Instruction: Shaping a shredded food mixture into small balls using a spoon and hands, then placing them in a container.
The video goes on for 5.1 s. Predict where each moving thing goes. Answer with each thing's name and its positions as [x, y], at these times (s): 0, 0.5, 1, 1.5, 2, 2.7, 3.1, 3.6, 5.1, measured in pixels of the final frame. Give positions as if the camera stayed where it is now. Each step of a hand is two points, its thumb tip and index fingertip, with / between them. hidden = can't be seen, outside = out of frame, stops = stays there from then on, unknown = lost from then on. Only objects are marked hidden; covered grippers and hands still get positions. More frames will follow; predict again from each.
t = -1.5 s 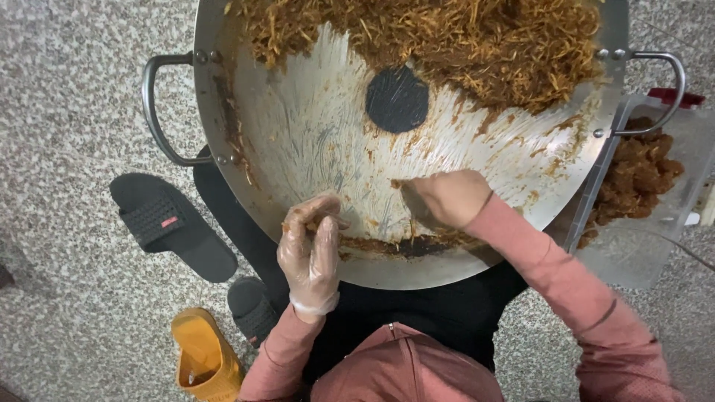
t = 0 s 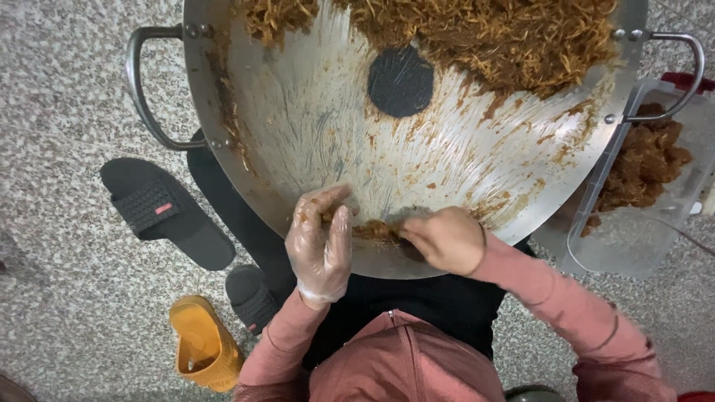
small metal spoon: [395, 231] [421, 234] [445, 246] [456, 242] [460, 237] [454, 241] [447, 242] [447, 240] [473, 230]
ball of brown shredded mixture: [326, 220] [404, 242] [399, 242] [394, 243] [402, 246] [395, 246] [391, 247] [385, 222] [451, 200]
left hand: [347, 206]/[349, 191] [416, 239]/[426, 217] [386, 222]/[391, 274] [363, 203]/[400, 224] [388, 224]/[409, 238] [384, 217]/[383, 255] [370, 217]/[392, 235] [376, 218]/[389, 196] [451, 212]/[444, 177]
right hand: [411, 234]/[405, 238] [435, 254]/[428, 232] [462, 273]/[462, 254] [468, 266]/[470, 246] [471, 263]/[471, 245] [466, 264]/[461, 248] [462, 265]/[455, 252] [461, 264]/[456, 250] [482, 256]/[484, 240]

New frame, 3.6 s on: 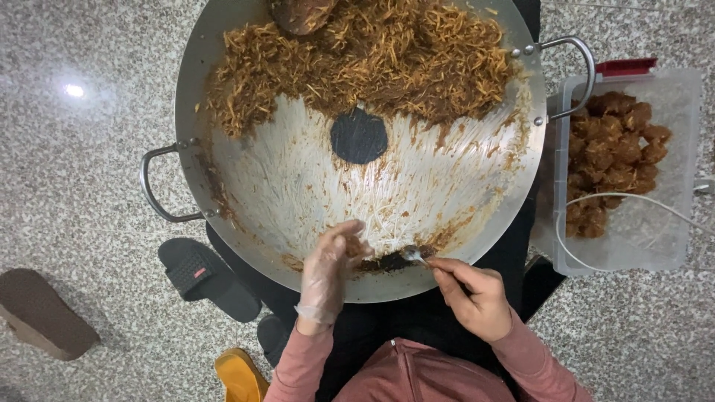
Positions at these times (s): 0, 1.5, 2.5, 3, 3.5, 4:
small metal spoon: [419, 257] [431, 243] [431, 247] [433, 242] [428, 254] [424, 256]
ball of brown shredded mixture: [353, 247] [405, 219] [408, 237] [412, 237] [415, 251] [402, 252]
left hand: [339, 243]/[357, 225] [401, 228]/[399, 201] [428, 252]/[418, 222] [419, 244]/[420, 220] [419, 257]/[429, 238] [392, 238]/[411, 239]
right hand: [436, 277]/[429, 265] [446, 265]/[443, 250] [446, 258]/[431, 251] [449, 259]/[443, 246] [448, 270]/[436, 260] [437, 273]/[432, 257]

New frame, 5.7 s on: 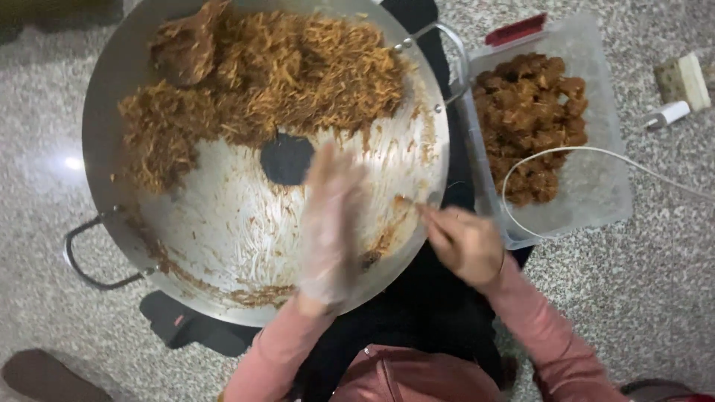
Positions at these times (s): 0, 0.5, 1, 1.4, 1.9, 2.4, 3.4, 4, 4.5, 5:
small metal spoon: [411, 203] [396, 170] [384, 143] [376, 176] [346, 279] [345, 276] [376, 183] [370, 199] [346, 214] [351, 258]
ball of brown shredded mixture: hidden hidden [370, 143] [364, 179] [326, 281] [316, 282] [276, 286] [290, 276] hidden hidden
left hand: [359, 205]/[368, 171] [279, 288]/[239, 261] [277, 284]/[231, 270] [279, 283]/[242, 261] [327, 284]/[317, 269] [338, 282]/[336, 259] [258, 276]/[264, 252] [282, 264]/[294, 255] [278, 265]/[283, 247] [272, 275]/[277, 255]
right hand: [423, 221]/[421, 215] [408, 126]/[394, 107] [400, 156]/[399, 143] [395, 184]/[397, 178] [360, 283]/[352, 284] [363, 284]/[350, 277] [394, 199]/[393, 194] [388, 202]/[390, 199] [370, 228]/[366, 219] [361, 259]/[366, 258]

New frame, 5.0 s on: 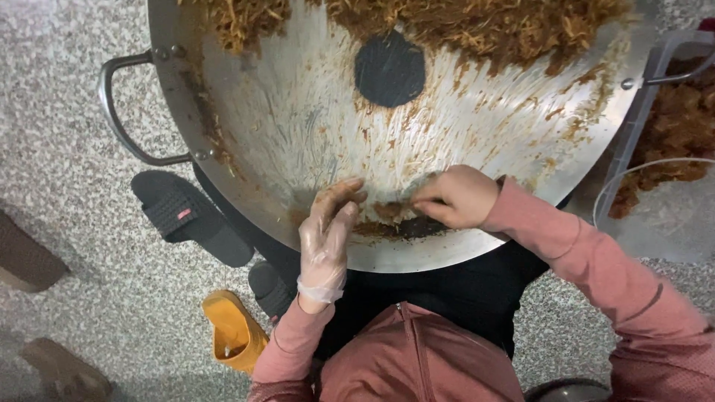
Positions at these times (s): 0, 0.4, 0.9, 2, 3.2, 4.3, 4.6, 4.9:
small metal spoon: [406, 205] [405, 217] [420, 218] [457, 202] [474, 200] [512, 205] [592, 48] [578, 46]
ball of brown shredded mixture: hidden hidden [394, 205] [404, 212] [386, 230] hidden hidden hidden
left hand: [353, 203]/[359, 181] [383, 213]/[392, 197] [408, 208]/[411, 195] [396, 189]/[406, 165] [367, 192]/[393, 223] [585, 176]/[538, 125] [391, 213]/[398, 193] [382, 214]/[395, 200]
right hand: [420, 210]/[421, 211] [423, 227]/[412, 222] [443, 241]/[434, 221] [475, 227]/[473, 208] [488, 226]/[490, 208] [517, 216]/[515, 201] [589, 85]/[600, 59] [587, 100]/[577, 53]

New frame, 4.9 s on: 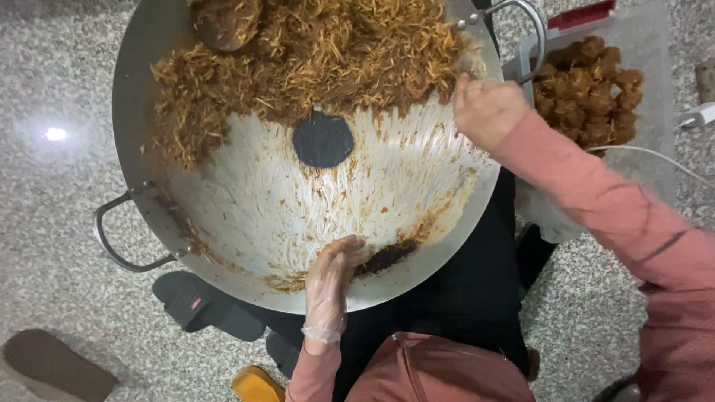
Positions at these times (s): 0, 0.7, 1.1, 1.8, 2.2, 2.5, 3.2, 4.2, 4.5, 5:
small metal spoon: [461, 69] [445, 149] [437, 188] [440, 192] [439, 100] [430, 188] [408, 249] [446, 228] [432, 236] [427, 243]
ball of brown shredded mixture: hidden hidden [424, 187] [426, 195] [430, 98] [418, 191] [350, 264] [351, 275] [348, 270] [332, 276]
left hand: [340, 257]/[353, 241] [334, 262]/[346, 244] [332, 256]/[343, 239] [332, 259]/[342, 239] [331, 260]/[341, 241] [334, 260]/[338, 237] [346, 257]/[352, 240] [335, 255]/[356, 262] [332, 256]/[355, 236] [323, 258]/[331, 243]
right hand: [489, 107]/[464, 74] [474, 102]/[447, 76] [459, 191]/[453, 186] [459, 186]/[455, 185] [475, 118]/[451, 92] [449, 188]/[446, 188] [435, 272]/[422, 253] [469, 251]/[462, 233] [456, 256]/[448, 238] [451, 261]/[443, 244]

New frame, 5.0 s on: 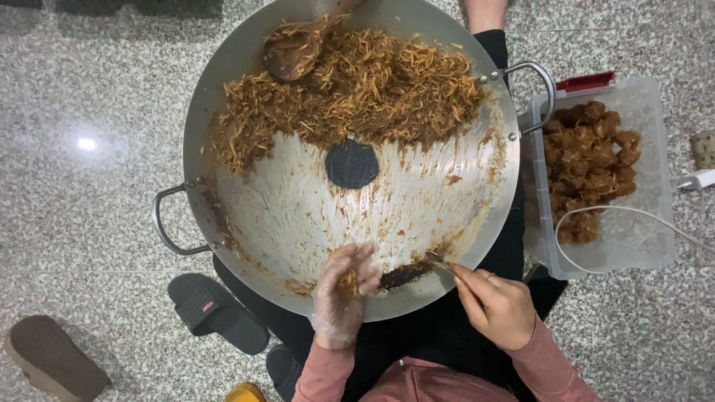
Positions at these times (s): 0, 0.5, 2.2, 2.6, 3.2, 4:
small metal spoon: [440, 260] [438, 262] [434, 259] [481, 215] [456, 189] [426, 158]
ball of brown shredded mixture: [350, 280] [363, 271] [406, 226] hidden hidden hidden
left hand: [343, 262]/[352, 250] [348, 262]/[361, 241] [403, 234]/[400, 208] [425, 270]/[438, 198] [367, 264]/[360, 238] [365, 257]/[366, 238]
right hand: [461, 280]/[455, 263] [460, 282]/[454, 266] [457, 280]/[449, 262] [493, 239]/[490, 228] [483, 138]/[448, 114] [447, 167]/[436, 151]

